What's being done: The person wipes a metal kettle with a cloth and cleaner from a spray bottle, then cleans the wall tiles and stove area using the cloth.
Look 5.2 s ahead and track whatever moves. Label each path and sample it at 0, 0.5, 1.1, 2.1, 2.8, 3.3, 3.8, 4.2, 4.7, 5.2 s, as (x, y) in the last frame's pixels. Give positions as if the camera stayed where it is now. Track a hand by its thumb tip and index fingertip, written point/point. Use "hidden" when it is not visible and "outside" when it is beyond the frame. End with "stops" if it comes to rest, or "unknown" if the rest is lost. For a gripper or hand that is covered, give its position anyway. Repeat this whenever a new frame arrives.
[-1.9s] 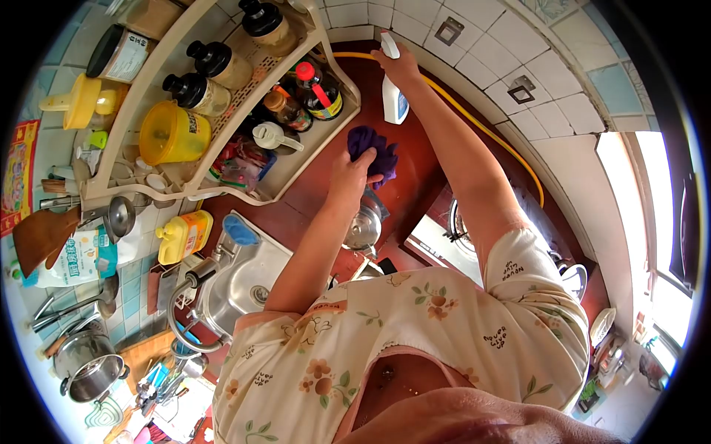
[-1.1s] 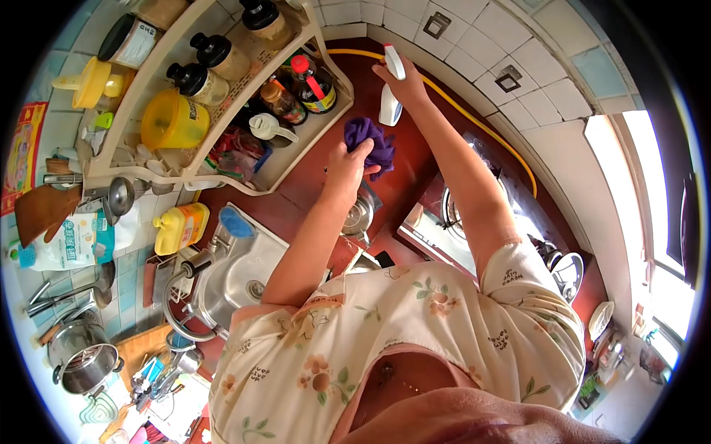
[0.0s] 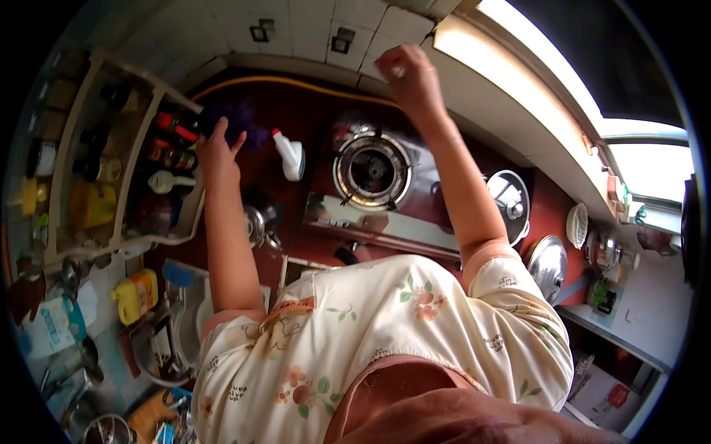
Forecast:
purple cloth: (233, 123) (229, 100) (193, 69) (236, 51) (210, 63) (201, 71) (228, 63) (213, 67) (240, 82) (228, 83)
left hand: (225, 115)/(218, 114) (217, 90)/(218, 89) (205, 56)/(205, 60) (247, 50)/(244, 51) (211, 53)/(214, 55) (212, 60)/(212, 62) (232, 60)/(230, 61) (229, 68)/(226, 71) (258, 80)/(255, 74) (244, 88)/(233, 82)
right hand: (378, 63)/(386, 63) outside/(470, 5) outside/(481, 1) (471, 2)/(492, 9) (472, 2)/(488, 5) (477, 5)/(495, 11) (477, 5)/(495, 11) (475, 5)/(496, 10) outside/(485, 11) (472, 3)/(489, 17)

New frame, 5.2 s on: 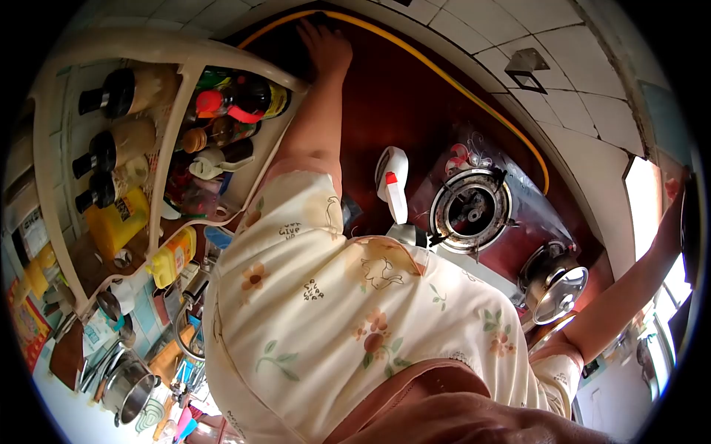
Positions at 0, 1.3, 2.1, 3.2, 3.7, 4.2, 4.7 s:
purple cloth: (315, 23) (295, 45) (369, 119) (371, 24) (399, 34) outside (285, 4)
left hand: (338, 36)/(323, 23) (329, 41)/(311, 27) (361, 113)/(362, 92) (392, 34)/(377, 27) (391, 33)/(385, 35) (318, 6)/outside (307, 18)/(295, 14)

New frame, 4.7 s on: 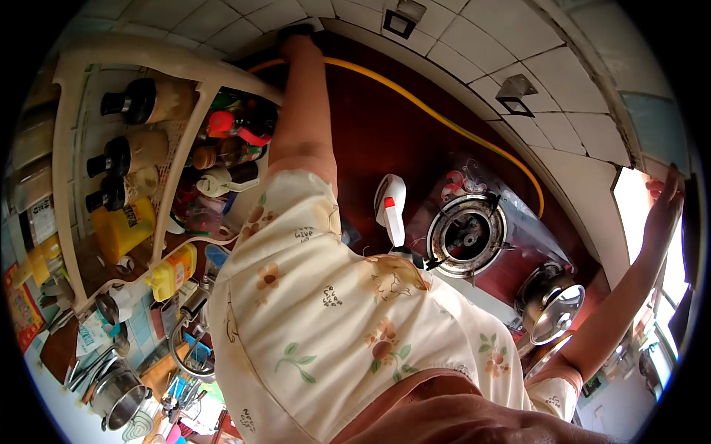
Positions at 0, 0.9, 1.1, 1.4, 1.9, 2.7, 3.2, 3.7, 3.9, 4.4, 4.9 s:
purple cloth: (294, 32) (281, 25) (274, 28) (342, 20) (275, 24) outside outside (336, 14) outside (359, 14) (343, 11)
left hand: (314, 47)/(303, 43) (284, 21)/(271, 20) (282, 21)/(266, 23) (347, 17)/(328, 11) (293, 22)/(277, 21) outside outside (331, 3)/(317, 1) outside (357, 7)/(347, 6) (340, 0)/(332, 3)
right hand: (671, 171)/(658, 180) (669, 167)/(660, 177) (669, 167)/(661, 176) (668, 164)/(661, 175) (669, 165)/(662, 174) (658, 165)/(663, 143) (666, 158)/(666, 154) (667, 159)/(664, 156) (667, 159)/(663, 160) (668, 161)/(663, 169) (669, 161)/(664, 167)

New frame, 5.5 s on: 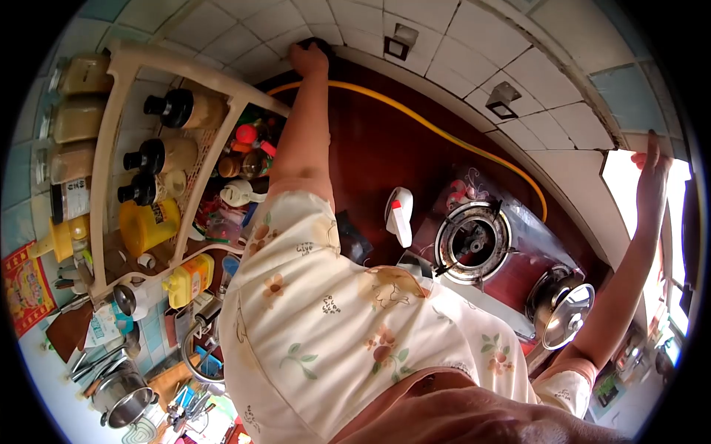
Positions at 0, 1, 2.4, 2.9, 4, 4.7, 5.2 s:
purple cloth: (315, 48) (258, 41) (391, 81) (343, 104) (362, 163) (499, 224) (646, 145)
left hand: (311, 40)/(304, 45) (252, 35)/(245, 40) (404, 83)/(393, 79) (365, 110)/(352, 95) (358, 163)/(364, 152) (491, 225)/(489, 214) (451, 221)/(458, 215)
right hand: (648, 141)/(648, 133) (649, 139)/(649, 125) (650, 133)/(648, 126) (643, 134)/(645, 124) (657, 148)/(661, 136) (481, 249)/(509, 217) (625, 161)/(651, 151)

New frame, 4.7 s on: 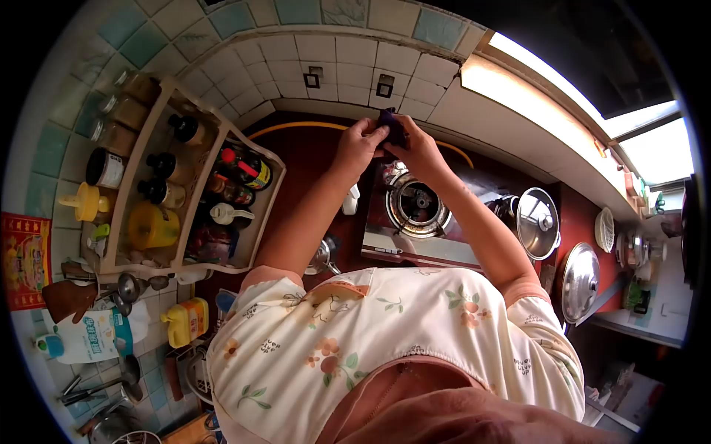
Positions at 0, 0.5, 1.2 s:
purple cloth: (390, 127) (450, 38) (414, 113)
left hand: (385, 129)/(385, 128) (365, 144)/(372, 146) (370, 103)/(373, 106)
right hand: (388, 146)/(392, 119) (447, 56)/(454, 38) (414, 111)/(416, 100)

